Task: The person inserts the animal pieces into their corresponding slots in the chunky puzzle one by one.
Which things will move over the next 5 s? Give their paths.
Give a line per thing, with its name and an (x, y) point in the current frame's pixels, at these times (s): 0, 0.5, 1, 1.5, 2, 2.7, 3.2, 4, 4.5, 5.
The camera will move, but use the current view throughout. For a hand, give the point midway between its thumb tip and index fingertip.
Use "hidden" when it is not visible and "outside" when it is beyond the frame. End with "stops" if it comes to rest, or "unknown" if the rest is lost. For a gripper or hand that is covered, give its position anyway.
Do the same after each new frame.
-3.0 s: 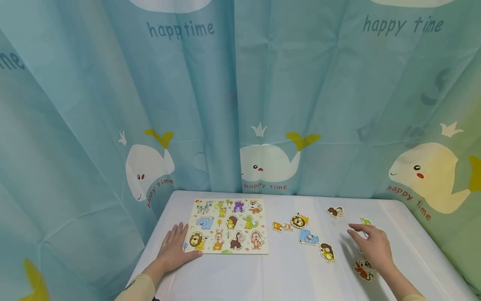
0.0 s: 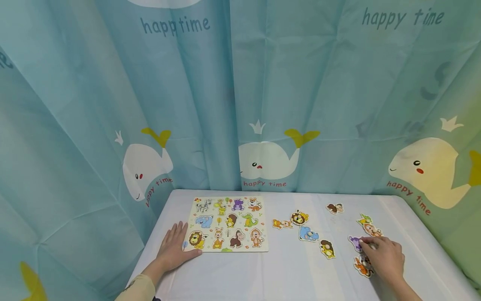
purple hippo puzzle piece: (357, 243) (357, 243) (356, 241) (356, 241) (355, 241) (353, 240) (339, 230) (305, 215) (284, 209) (267, 207)
right hand: (364, 242) (364, 245) (362, 241) (360, 242) (360, 242) (359, 240) (344, 232) (308, 216) (286, 211) (269, 208)

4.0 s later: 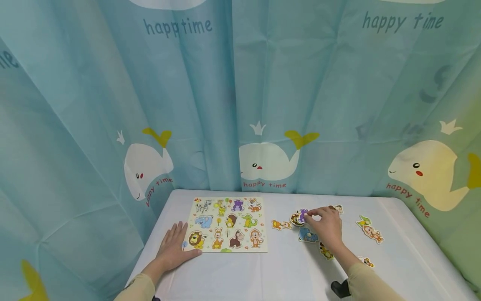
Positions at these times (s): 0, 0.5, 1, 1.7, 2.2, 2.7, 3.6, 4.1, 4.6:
purple hippo puzzle piece: (304, 216) (283, 210) (267, 207) (254, 205) (248, 205) (242, 205) (239, 205) stops
right hand: (307, 217) (286, 212) (269, 208) (256, 208) (250, 206) (244, 205) (240, 206) stops

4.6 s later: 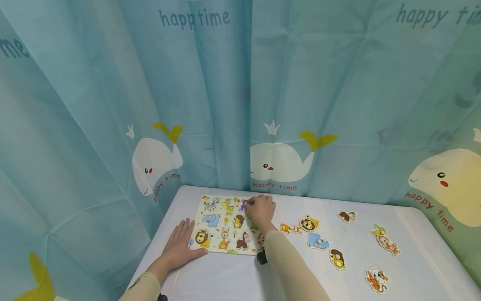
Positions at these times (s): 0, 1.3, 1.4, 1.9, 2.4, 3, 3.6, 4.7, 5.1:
right hand: (246, 206) (247, 206) (248, 204) (260, 205) (271, 208) (289, 211) (314, 214) (359, 235) (364, 242)

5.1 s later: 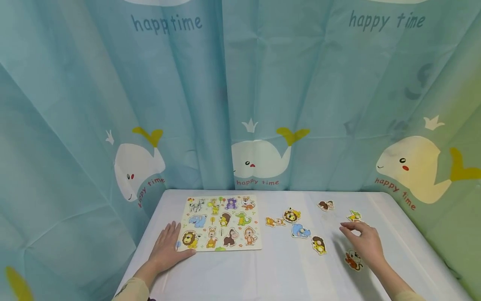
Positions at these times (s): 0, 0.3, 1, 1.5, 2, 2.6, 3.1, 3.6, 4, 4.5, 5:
orange tiger puzzle piece: (353, 261) (353, 261) (353, 261) (353, 261) (353, 261) (352, 260) (351, 258) (346, 254) (345, 253) (345, 254) (343, 247)
right hand: (342, 227) (347, 232) (353, 243) (352, 250) (353, 257) (356, 261) (356, 261) (350, 258) (350, 258) (349, 258) (347, 252)

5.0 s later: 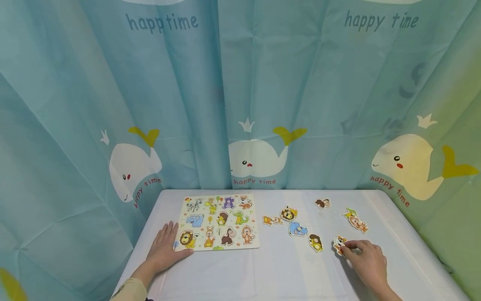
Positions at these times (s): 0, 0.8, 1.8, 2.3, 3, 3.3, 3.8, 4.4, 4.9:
orange tiger puzzle piece: (340, 245) (319, 229) (282, 211) (268, 201) (257, 199) (253, 200) (249, 201) stops
right hand: (344, 249) (322, 232) (285, 213) (270, 203) (259, 200) (254, 201) (249, 202) stops

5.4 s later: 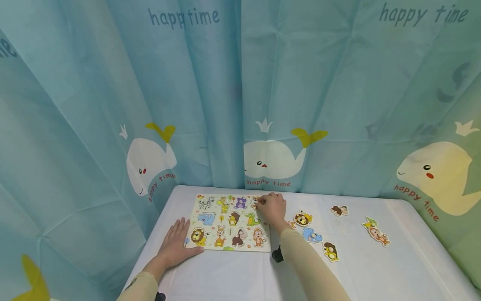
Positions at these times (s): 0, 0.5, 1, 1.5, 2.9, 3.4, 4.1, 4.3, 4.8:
right hand: (258, 204) (258, 205) (257, 205) (258, 205) (278, 204) (296, 210) (312, 223) (313, 226) (314, 231)

